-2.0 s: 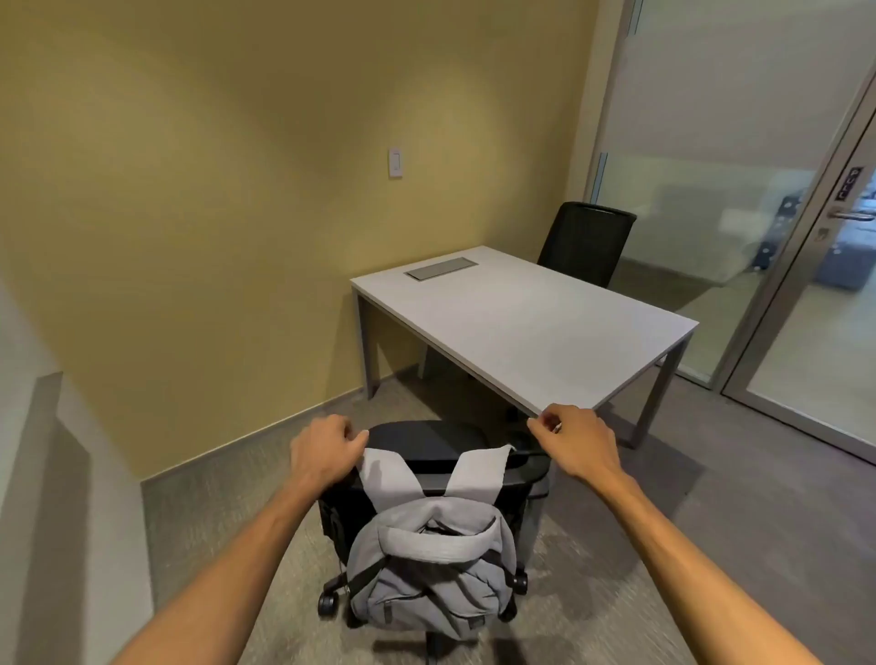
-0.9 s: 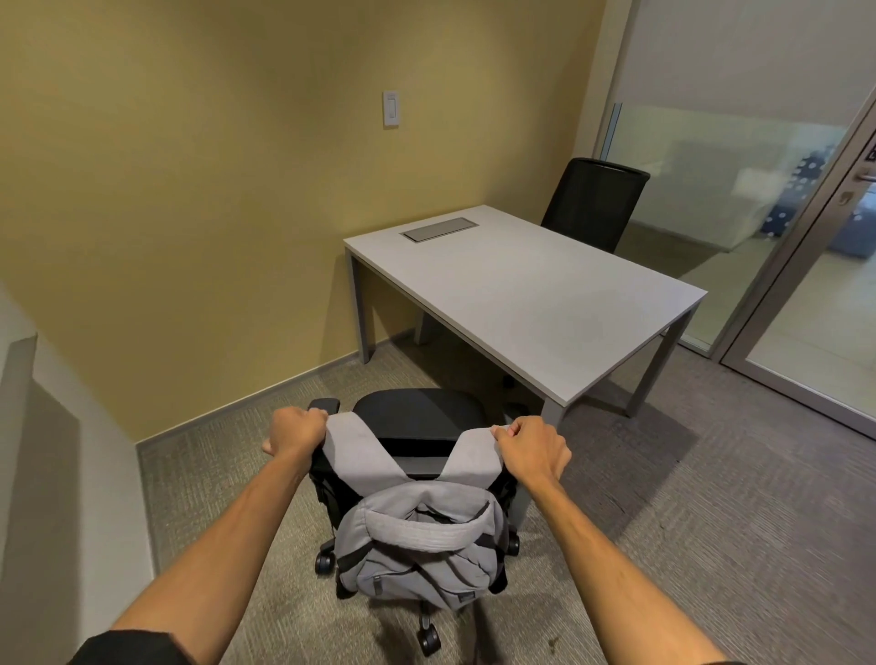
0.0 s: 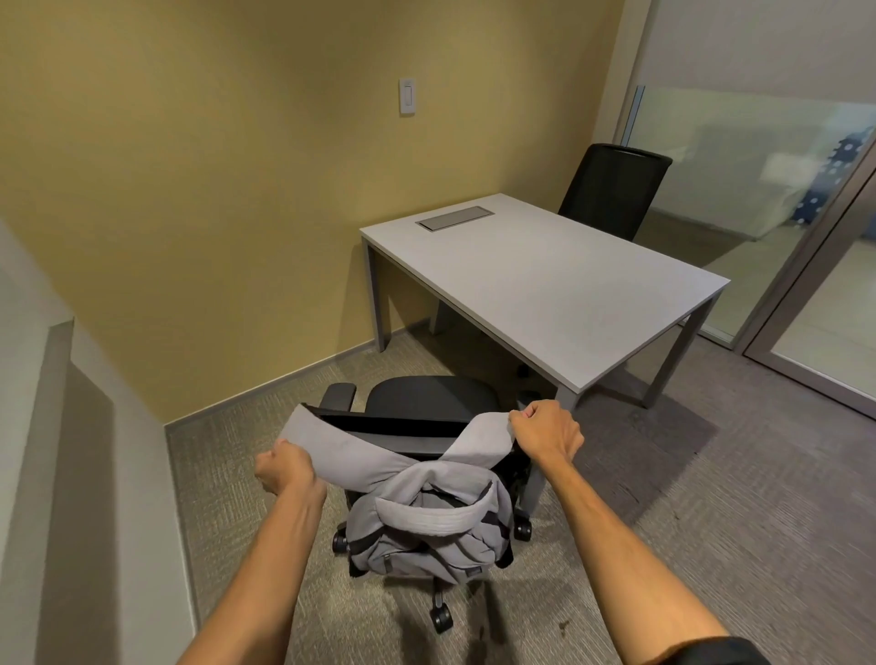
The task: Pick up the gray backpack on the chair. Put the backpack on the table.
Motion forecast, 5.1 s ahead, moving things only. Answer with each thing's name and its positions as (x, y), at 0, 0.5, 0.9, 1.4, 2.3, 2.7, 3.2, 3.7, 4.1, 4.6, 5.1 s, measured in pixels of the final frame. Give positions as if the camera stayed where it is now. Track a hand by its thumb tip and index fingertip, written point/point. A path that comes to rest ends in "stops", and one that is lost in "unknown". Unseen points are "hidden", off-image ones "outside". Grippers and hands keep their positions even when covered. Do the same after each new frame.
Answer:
gray backpack: (430, 518) (439, 544) (489, 557) (589, 522) (688, 477) (628, 383) (521, 241) (367, 219) (336, 165) (338, 173) (296, 177)
left hand: (287, 447)/(289, 443) (292, 475)/(282, 482) (344, 478)/(329, 480) (521, 559)/(454, 460) (557, 360)/(564, 364) (497, 213)/(499, 223) (414, 45)/(394, 71) (317, 211)/(321, 220) (287, 152)/(288, 162) (307, 162)/(303, 169) (277, 183)/(276, 187)
right hand: (518, 418)/(522, 434) (520, 410)/(523, 421) (562, 421)/(563, 418) (628, 293)/(641, 300) (825, 198)/(783, 220) (755, 343)/(698, 298) (609, 160)/(616, 158) (457, 142)/(467, 150) (399, 197)/(419, 193) (394, 178)/(415, 193) (327, 165)/(352, 176)

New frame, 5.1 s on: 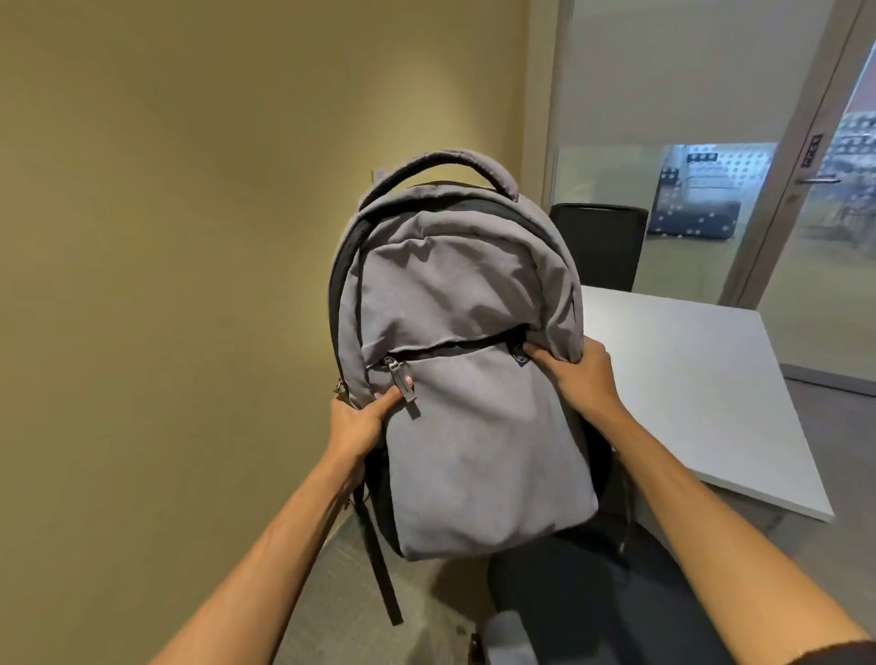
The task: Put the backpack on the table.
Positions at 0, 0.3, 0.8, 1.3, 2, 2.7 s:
gray backpack: (465, 370) (399, 327) (394, 301) (383, 281) (393, 289) (392, 279)
left hand: (405, 384)/(395, 388) (347, 343)/(342, 356) (360, 322)/(356, 323) (357, 294)/(353, 304) (380, 293)/(373, 300) (369, 294)/(359, 293)
right hand: (522, 336)/(539, 338) (454, 302)/(477, 304) (426, 265)/(442, 272) (407, 254)/(425, 265) (411, 267)/(425, 271) (416, 259)/(425, 256)

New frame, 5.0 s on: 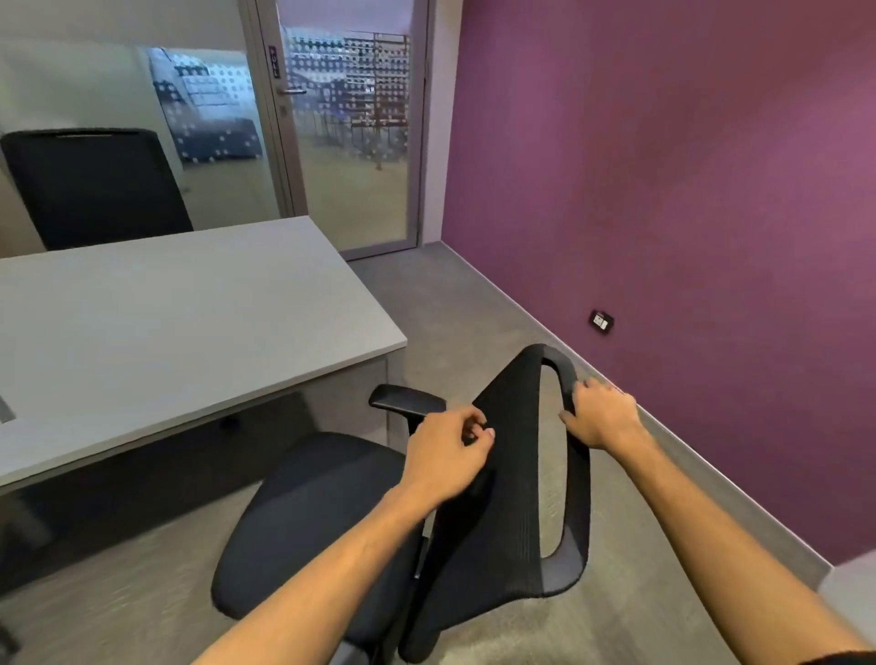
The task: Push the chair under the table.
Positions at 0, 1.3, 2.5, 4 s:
black office chair: (411, 528) (274, 523) (231, 479) (105, 447)
left hand: (493, 430)/(491, 427) (324, 531)/(312, 530) (190, 493)/(180, 486) (54, 444)/(52, 433)
right hand: (558, 409)/(575, 403) (408, 475)/(406, 434) (315, 426)/(323, 416) (189, 403)/(196, 395)

